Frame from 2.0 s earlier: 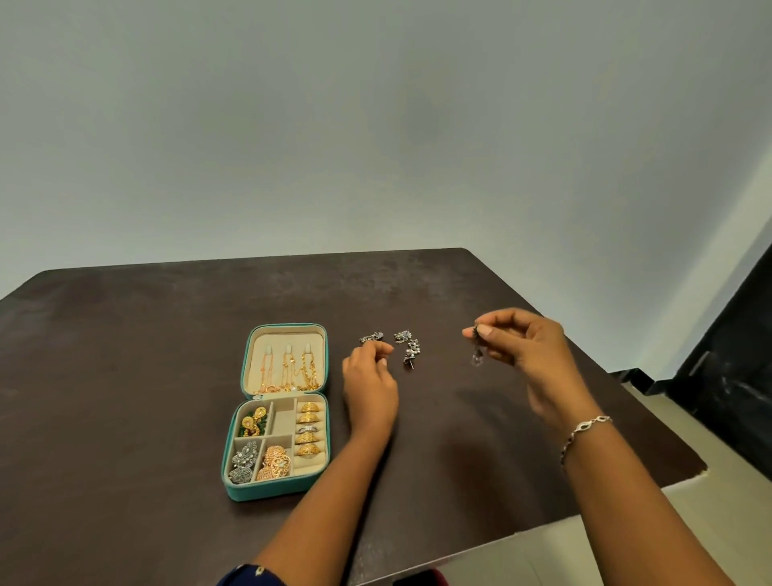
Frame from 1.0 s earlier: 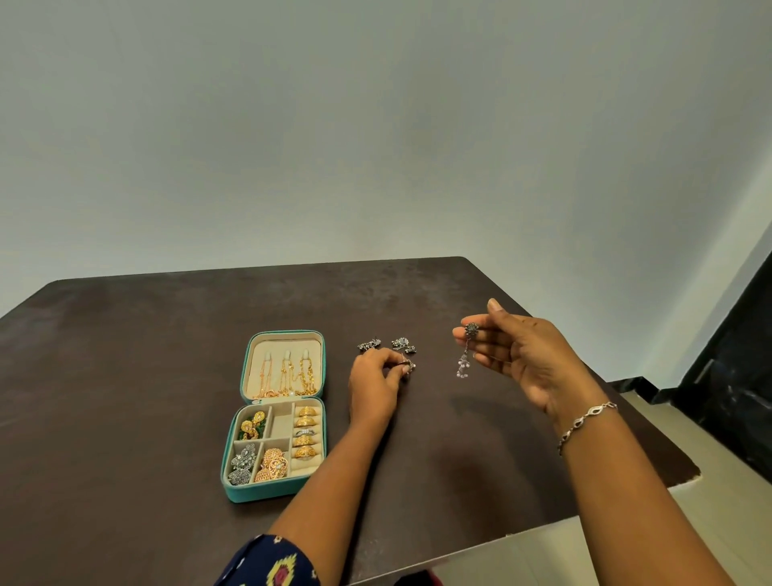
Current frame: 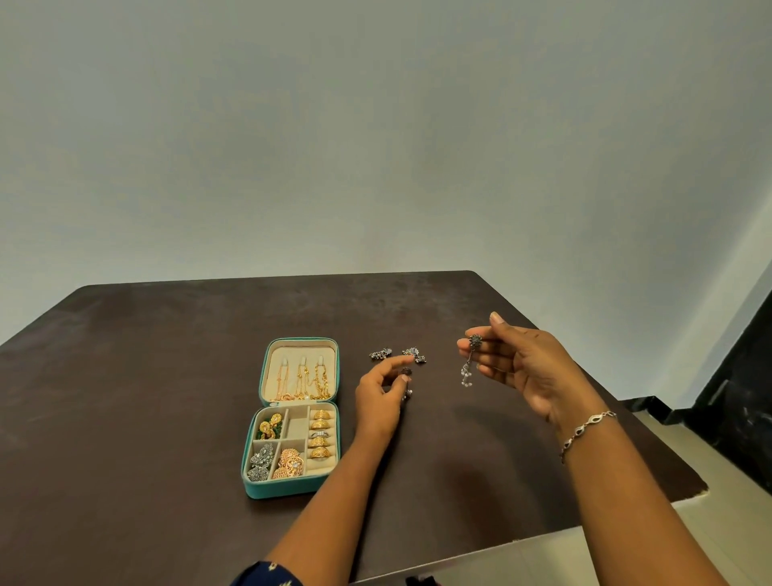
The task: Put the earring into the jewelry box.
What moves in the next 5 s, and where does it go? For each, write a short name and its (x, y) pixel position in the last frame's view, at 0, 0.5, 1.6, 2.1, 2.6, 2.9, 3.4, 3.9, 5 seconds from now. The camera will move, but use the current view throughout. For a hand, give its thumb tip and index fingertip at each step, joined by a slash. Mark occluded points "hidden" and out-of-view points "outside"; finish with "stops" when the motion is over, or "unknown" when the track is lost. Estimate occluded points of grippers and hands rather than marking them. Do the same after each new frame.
silver dangling earring with clear beads: (469, 360) (470, 360) (374, 382) (298, 378) (273, 418) (278, 426) (267, 430) (267, 430) hidden
silver dangling earring with clear beads: (408, 384) (408, 382) (292, 371) (236, 395) (222, 414) (221, 417) (234, 413) (246, 399) (285, 426)
left hand: (405, 377)/(415, 355) (408, 368)/(417, 361) (296, 336)/(306, 333) (249, 357)/(262, 352) (234, 372)/(245, 366) (235, 377)/(245, 366) (251, 384)/(246, 379) (251, 378)/(256, 378) (240, 399)/(248, 402)
right hand: (487, 314)/(466, 333) (486, 310)/(464, 331) (401, 333)/(379, 353) (325, 344)/(310, 351) (289, 397)/(282, 388) (289, 408)/(281, 407) (277, 379)/(268, 374) (255, 388)/(257, 383) (295, 406)/(292, 403)

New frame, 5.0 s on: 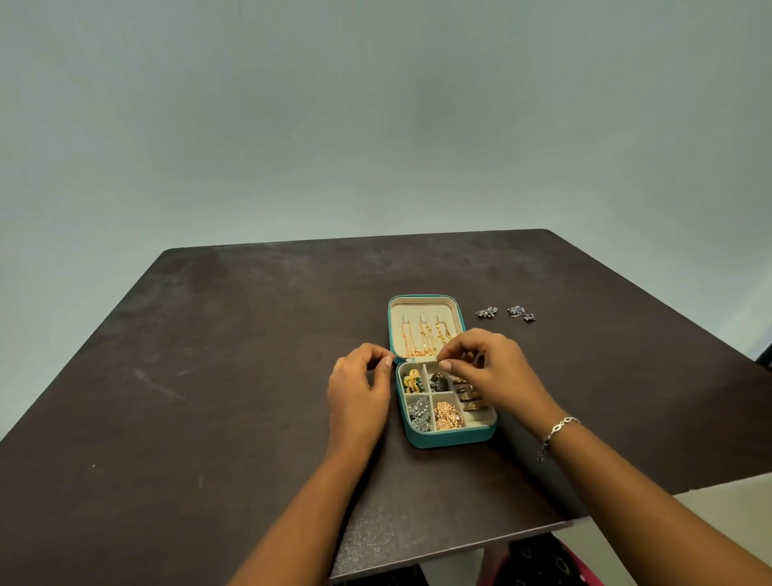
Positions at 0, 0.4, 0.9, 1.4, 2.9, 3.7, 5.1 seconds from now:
dark silver dangling earring: (486, 313) (486, 313) (486, 313) (495, 311) (512, 308) (516, 330) (508, 337)
dark silver dangling earring: (521, 313) (521, 313) (521, 313) (521, 312) (548, 310) (576, 341) (584, 317)
left hand: (385, 354)/(394, 357) (390, 338)/(399, 342) (479, 289)/(484, 292) (501, 295)/(503, 296) (520, 284)/(527, 284) (527, 307)/(534, 304) (530, 303)/(544, 299)
right hand: (440, 361)/(437, 358) (536, 344)/(534, 345) (537, 315)/(538, 316) (521, 303)/(522, 304) (557, 293)/(554, 296) (572, 319)/(568, 312) (587, 294)/(584, 289)

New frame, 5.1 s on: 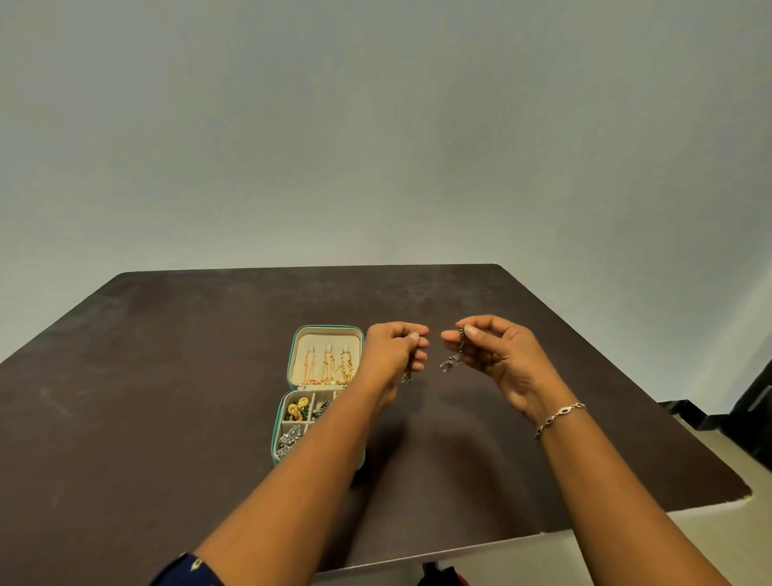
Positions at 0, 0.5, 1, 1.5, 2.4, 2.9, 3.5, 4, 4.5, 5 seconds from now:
dark silver dangling earring: (408, 369) (377, 359) (291, 360) (231, 366) (216, 381) (235, 389) (243, 394) (280, 391) (304, 392) (312, 404)
dark silver dangling earring: (455, 352) (453, 345) (355, 374) (298, 381) (307, 392) (311, 403) (312, 409) (312, 409) hidden hidden
left hand: (415, 336)/(430, 333) (389, 321)/(403, 316) (317, 319)/(327, 315) (259, 328)/(268, 322) (249, 345)/(254, 337) (259, 349)/(264, 341) (272, 353)/(275, 348) (306, 354)/(310, 348) (323, 356)/(329, 349) (324, 382)/(328, 380)
right hand: (461, 329)/(456, 325) (456, 323)/(449, 318) (367, 340)/(357, 338) (317, 352)/(303, 350) (322, 366)/(310, 365) (322, 383)/(311, 386) (335, 384)/(324, 384) (381, 411)/(372, 409) stops

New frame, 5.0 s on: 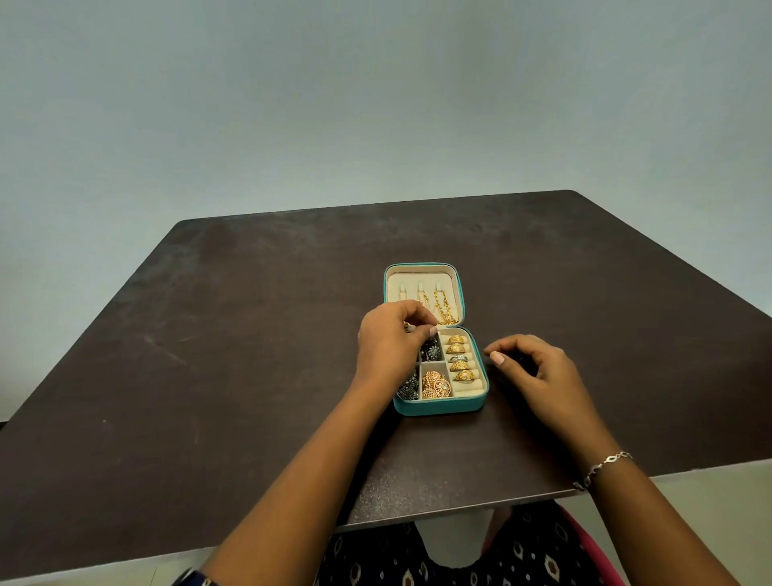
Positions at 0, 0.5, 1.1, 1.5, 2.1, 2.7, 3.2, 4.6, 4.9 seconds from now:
left hand: (432, 322)/(435, 320) (426, 354)/(434, 341) (456, 380)/(452, 367) (459, 382)/(452, 378) (466, 375)/(444, 354) (476, 377)/(444, 362) (485, 373)/(450, 342) (368, 368)/(390, 334) (393, 394)/(420, 363)
right hand: (494, 352)/(485, 351) (490, 348)/(473, 337) (484, 354)/(457, 347) (490, 356)/(466, 367) (478, 362)/(453, 331) (488, 351)/(455, 325) (498, 345)/(460, 336) (495, 391)/(481, 324) (458, 401)/(439, 353)

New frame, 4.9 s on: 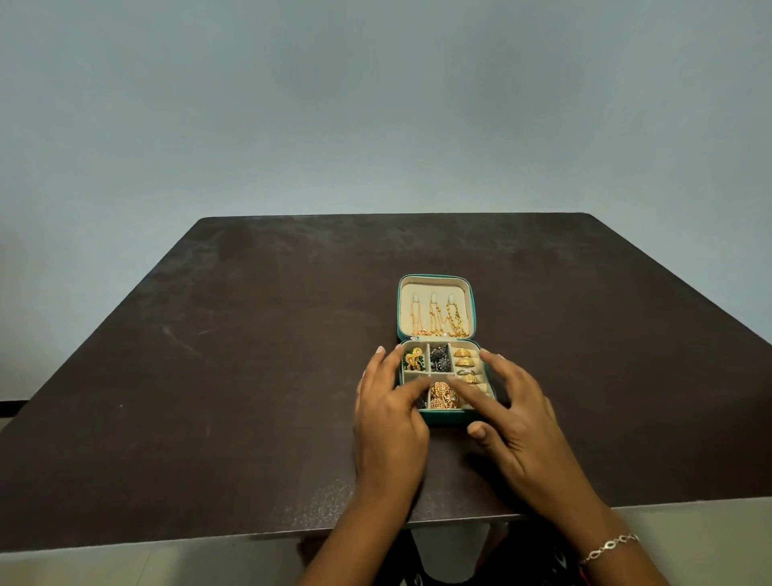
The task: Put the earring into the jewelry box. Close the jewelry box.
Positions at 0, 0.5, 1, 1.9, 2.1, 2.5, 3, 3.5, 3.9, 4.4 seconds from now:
teal jewelry box: (443, 354) (443, 354) (443, 354) (450, 346) (453, 347) (456, 360) (464, 372) (460, 374) stops
left hand: (401, 402)/(430, 374) (392, 326)/(387, 315) (397, 300)/(424, 306) (411, 295)/(414, 285) (410, 294)/(414, 288) (397, 297)/(421, 313) (419, 302)/(439, 327) (399, 300)/(436, 315) (399, 301)/(437, 317) (404, 337)/(431, 323)
right hand: (467, 413)/(450, 365) (532, 333)/(486, 310) (519, 306)/(473, 309) (526, 311)/(472, 302) (530, 309)/(475, 300) (543, 318)/(488, 321) (492, 346)/(494, 329) (457, 404)/(473, 317) (455, 423)/(488, 318) (458, 423)/(480, 321)

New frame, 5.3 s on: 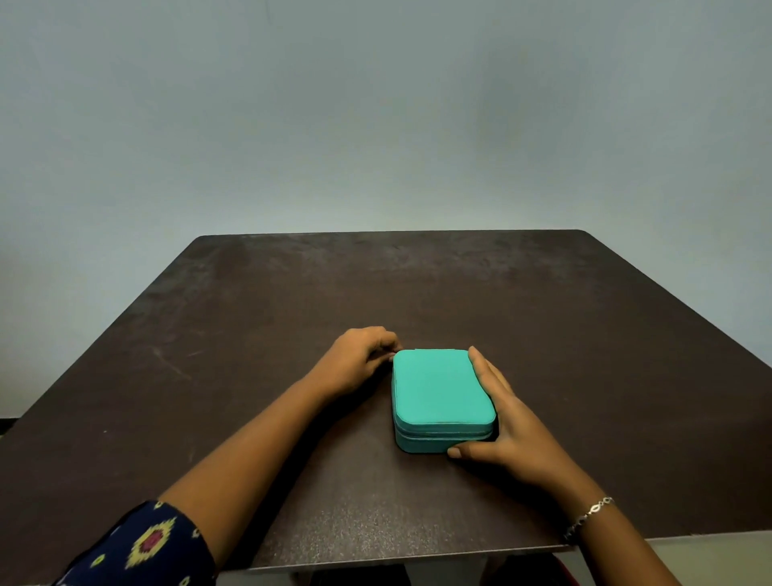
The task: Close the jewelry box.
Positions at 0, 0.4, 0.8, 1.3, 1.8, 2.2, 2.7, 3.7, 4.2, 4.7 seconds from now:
left hand: (393, 350)/(394, 351) (376, 368)/(384, 365) (374, 410)/(380, 417) (394, 441)/(388, 445) (415, 421)/(399, 391) (426, 425)/(406, 349) (430, 438)/(409, 344) (432, 447)/(403, 347) stops
right hand: (447, 451)/(467, 346) (448, 451)/(468, 347) (448, 449)/(468, 348) (448, 449)/(466, 347) (440, 454)/(471, 343) (445, 464)/(452, 466) (410, 466)/(429, 470) (432, 467)/(441, 476) (463, 452)/(469, 459) (511, 434)/(512, 441)

